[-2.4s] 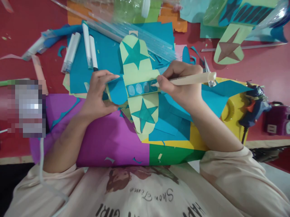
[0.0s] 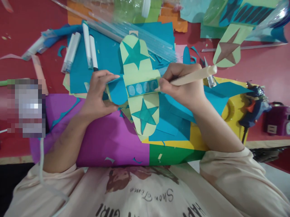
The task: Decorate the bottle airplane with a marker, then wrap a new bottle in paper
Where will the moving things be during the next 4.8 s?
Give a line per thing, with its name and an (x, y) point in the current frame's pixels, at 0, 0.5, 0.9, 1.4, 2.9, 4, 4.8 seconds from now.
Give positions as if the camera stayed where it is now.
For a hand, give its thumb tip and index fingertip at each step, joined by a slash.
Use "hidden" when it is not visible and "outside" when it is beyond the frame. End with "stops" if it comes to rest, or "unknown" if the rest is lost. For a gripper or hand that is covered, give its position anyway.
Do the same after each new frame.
right hand: (154, 79)/(168, 87) (152, 73)/(165, 82) (152, 76)/(166, 86) (155, 72)/(167, 83) (154, 73)/(169, 83) (155, 76)/(172, 85) (156, 68)/(170, 81)

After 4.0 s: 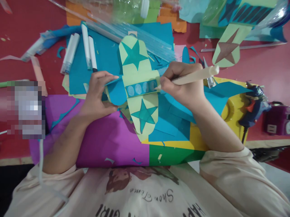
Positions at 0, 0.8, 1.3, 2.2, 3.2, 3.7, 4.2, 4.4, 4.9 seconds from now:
right hand: (155, 77)/(171, 86) (155, 69)/(170, 82) (160, 74)/(172, 84) (161, 74)/(172, 83) (149, 79)/(164, 87) (152, 73)/(165, 83) (152, 75)/(164, 85) (152, 78)/(166, 87) (155, 76)/(168, 85)

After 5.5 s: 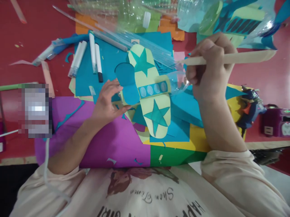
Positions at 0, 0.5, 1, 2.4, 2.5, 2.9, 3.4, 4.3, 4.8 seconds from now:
bottle airplane with teal stars: (152, 86) (159, 86) (162, 87) (160, 88) (160, 88) (160, 88) (159, 88) (156, 80) (155, 75)
cream marker pen: (227, 58) (218, 62) (173, 73) (163, 83) (163, 83) (166, 82) (174, 78) (183, 76) (168, 91)
left hand: (131, 112)/(120, 88) (140, 108)/(140, 88) (144, 98)/(140, 84) (145, 105)/(140, 82) (145, 105)/(141, 82) (145, 106)/(141, 83) (145, 106)/(140, 83) (140, 101)/(133, 75) (139, 99)/(132, 71)
right hand: (201, 43)/(197, 62) (183, 59)/(180, 66) (141, 69)/(158, 81) (134, 83)/(149, 89) (135, 84)/(150, 89) (139, 81)/(154, 88) (152, 77)/(162, 86) (164, 64)/(161, 77) (148, 88)/(151, 91)

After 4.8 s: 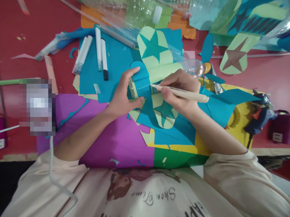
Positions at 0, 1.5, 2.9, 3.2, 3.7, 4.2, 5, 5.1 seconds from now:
cream marker pen: (179, 92) (175, 98) (165, 107) (163, 107) (175, 101) (175, 95) (174, 97) (173, 98)
left hand: (146, 99)/(140, 70) (147, 102)/(142, 69) (145, 97)/(141, 69) (146, 97)/(139, 69) (148, 99)/(143, 72) (148, 101)/(147, 75) stops
right hand: (159, 88)/(160, 91) (157, 92)/(159, 95) (148, 101)/(149, 104) (146, 102)/(148, 104) (153, 96)/(154, 99) (154, 90)/(154, 91) (153, 93)/(154, 96) (152, 94)/(153, 97)

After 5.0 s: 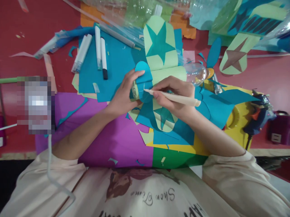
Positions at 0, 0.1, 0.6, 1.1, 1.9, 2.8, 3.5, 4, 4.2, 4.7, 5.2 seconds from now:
cream marker pen: (173, 97) (172, 98) (167, 105) (173, 102) (174, 94) (177, 99) (179, 99) (191, 90) (172, 96) (164, 97) (166, 98)
right hand: (152, 93)/(153, 96) (151, 94)/(152, 97) (148, 99)/(151, 103) (150, 98)/(152, 101) (154, 88)/(155, 92) (155, 92)/(159, 98) (156, 92)/(162, 100) (165, 84)/(165, 91) (152, 93)/(152, 95) (145, 98)/(145, 94) (148, 96)/(147, 97)

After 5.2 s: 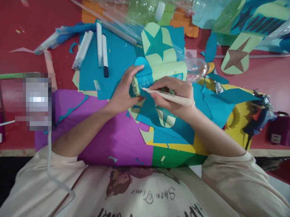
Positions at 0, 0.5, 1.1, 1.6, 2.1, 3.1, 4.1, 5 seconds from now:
bottle airplane with teal stars: (166, 74) (166, 74) (166, 73) (166, 74) (166, 83) (165, 85) (166, 82) (166, 82)
cream marker pen: (168, 96) (175, 97) (179, 94) (184, 91) (188, 81) (186, 76) (185, 84) (181, 88)
left hand: (147, 93)/(144, 69) (147, 96)/(144, 68) (148, 97)/(145, 68) (148, 95)/(145, 68) (149, 100)/(145, 66) (152, 95)/(145, 68) (149, 98)/(141, 67) (147, 99)/(140, 67)
right hand: (149, 94)/(148, 95) (152, 93)/(156, 97) (156, 90)/(161, 97) (160, 88)/(163, 95) (156, 77)/(166, 89) (158, 80)/(168, 90) (158, 76)/(161, 85) (153, 83)/(160, 91)

